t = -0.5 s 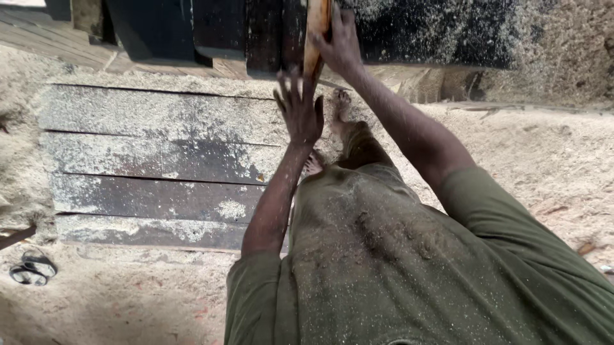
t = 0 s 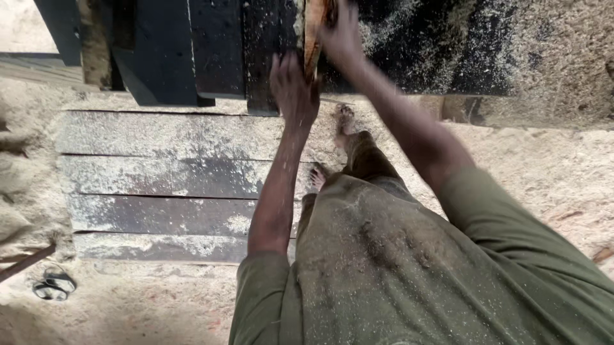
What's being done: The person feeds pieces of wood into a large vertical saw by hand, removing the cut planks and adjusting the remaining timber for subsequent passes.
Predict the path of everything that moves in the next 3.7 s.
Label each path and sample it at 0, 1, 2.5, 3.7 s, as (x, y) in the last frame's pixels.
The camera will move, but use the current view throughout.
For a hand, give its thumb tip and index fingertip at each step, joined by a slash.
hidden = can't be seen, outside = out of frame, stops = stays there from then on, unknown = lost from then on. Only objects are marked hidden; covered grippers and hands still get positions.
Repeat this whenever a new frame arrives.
orange-brown timber piece: (314, 31) (310, 11) hidden hidden
long pale yellow plank: hidden (496, 63) (320, 174) (318, 115)
left hand: (322, 71)/(293, 48) (327, 48)/(305, 32) (318, 261)/(315, 247) (315, 173)/(302, 163)

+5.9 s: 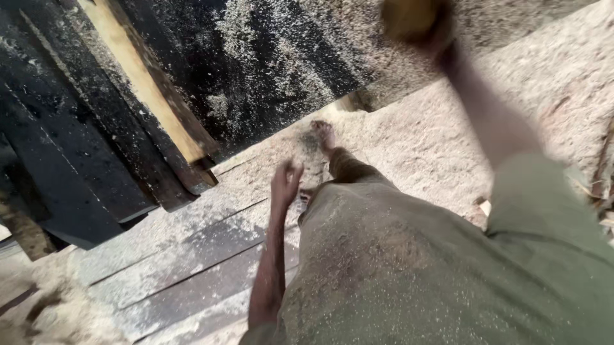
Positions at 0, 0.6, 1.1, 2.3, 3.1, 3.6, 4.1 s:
rough golden timber with dark bark edge: (413, 19) (359, 117) (385, 102) (284, 202) (278, 194) (263, 177) (248, 155)
left hand: (301, 166)/(289, 160) (356, 158)/(346, 152) (418, 155)/(419, 143) (294, 221)/(291, 210) (291, 214)/(286, 204) (278, 194)/(275, 187) (274, 182)/(239, 173)
right hand: (410, 11)/outside (360, 146)/(369, 132) (413, 122)/(411, 111) (248, 189)/(257, 149) (241, 180)/(248, 147) (222, 157)/(229, 119) (215, 131)/(213, 98)

